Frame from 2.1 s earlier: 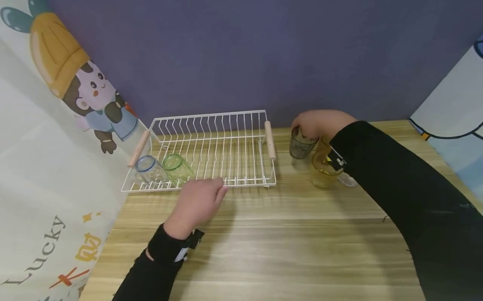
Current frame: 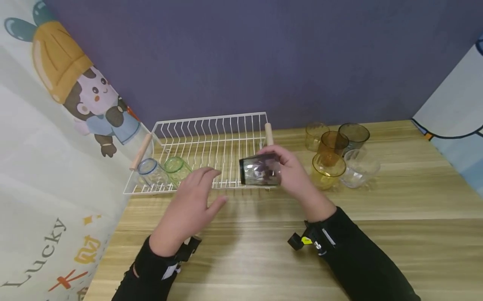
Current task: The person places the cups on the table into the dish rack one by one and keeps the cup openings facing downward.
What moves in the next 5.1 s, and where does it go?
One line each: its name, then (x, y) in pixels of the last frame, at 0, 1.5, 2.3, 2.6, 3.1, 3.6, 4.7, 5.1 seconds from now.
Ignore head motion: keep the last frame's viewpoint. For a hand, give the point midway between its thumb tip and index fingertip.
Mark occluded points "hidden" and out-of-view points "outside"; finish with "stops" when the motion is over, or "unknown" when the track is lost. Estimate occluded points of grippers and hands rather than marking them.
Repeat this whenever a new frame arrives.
small dark gray glass: (260, 171) (234, 188) (228, 184) (226, 183) (226, 182) (214, 174) (214, 162) (213, 166)
left hand: (226, 185) (233, 182) (227, 179) (226, 178) (227, 176) (212, 168) (221, 158) (219, 161)
right hand: (264, 157) (251, 172) (275, 136) (269, 137) stops

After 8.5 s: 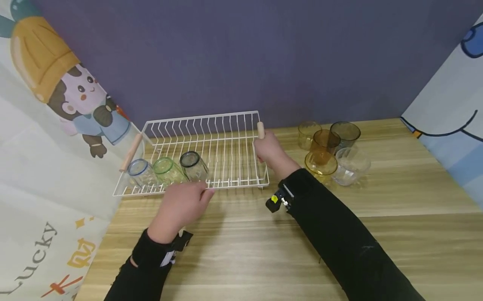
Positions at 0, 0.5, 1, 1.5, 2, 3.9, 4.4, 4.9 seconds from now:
small pale yellow glass: (309, 135) (309, 135) (309, 135) (309, 135) (309, 135) (294, 141) (294, 133) (284, 132)
right hand: (260, 137) (259, 138) (265, 130) (288, 107) (302, 115) (297, 125) (295, 119) (289, 117)

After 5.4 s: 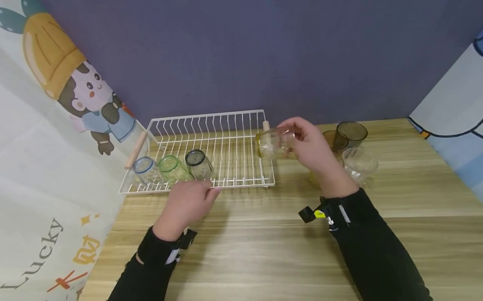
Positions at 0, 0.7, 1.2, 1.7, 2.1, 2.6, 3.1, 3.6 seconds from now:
small pale yellow glass: (275, 143) (261, 163) (262, 164) (257, 167) (245, 177) (237, 185) (237, 185) (211, 172)
left hand: (213, 197) (213, 197) (214, 195) (229, 185) (234, 178) (235, 182) (233, 183) (208, 171)
right hand: (283, 132) (267, 150) (267, 151) (264, 156) (254, 166) (243, 174) (247, 170) (272, 144)

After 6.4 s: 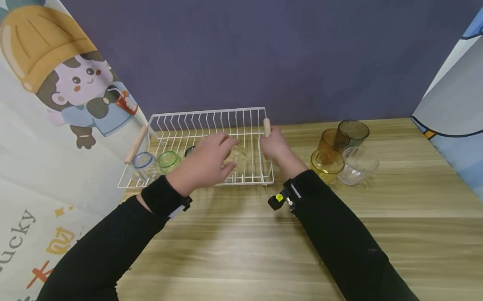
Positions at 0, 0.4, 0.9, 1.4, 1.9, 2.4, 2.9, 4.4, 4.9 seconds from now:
small pale yellow glass: (233, 159) (232, 164) (230, 163) (226, 163) stops
left hand: (238, 154) (239, 160) (235, 160) (233, 157) (231, 156) (227, 157) (226, 155) (205, 175) (204, 186)

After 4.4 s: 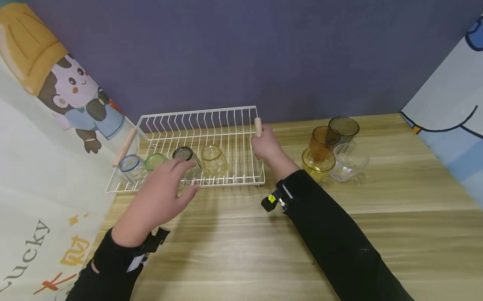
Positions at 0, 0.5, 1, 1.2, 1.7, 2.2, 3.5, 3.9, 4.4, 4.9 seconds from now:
wide amber yellow cup: (318, 164) (318, 164) (318, 164) (318, 164) (318, 164) (318, 164) (313, 170) (312, 173) (292, 167) (284, 164)
left hand: (197, 175) (197, 186) (204, 196) (203, 195) (204, 195) (203, 197) stops
right hand: (259, 131) (260, 131) (260, 131) (260, 131) (261, 123) (281, 127) (305, 163) (304, 165) (285, 151) (285, 149)

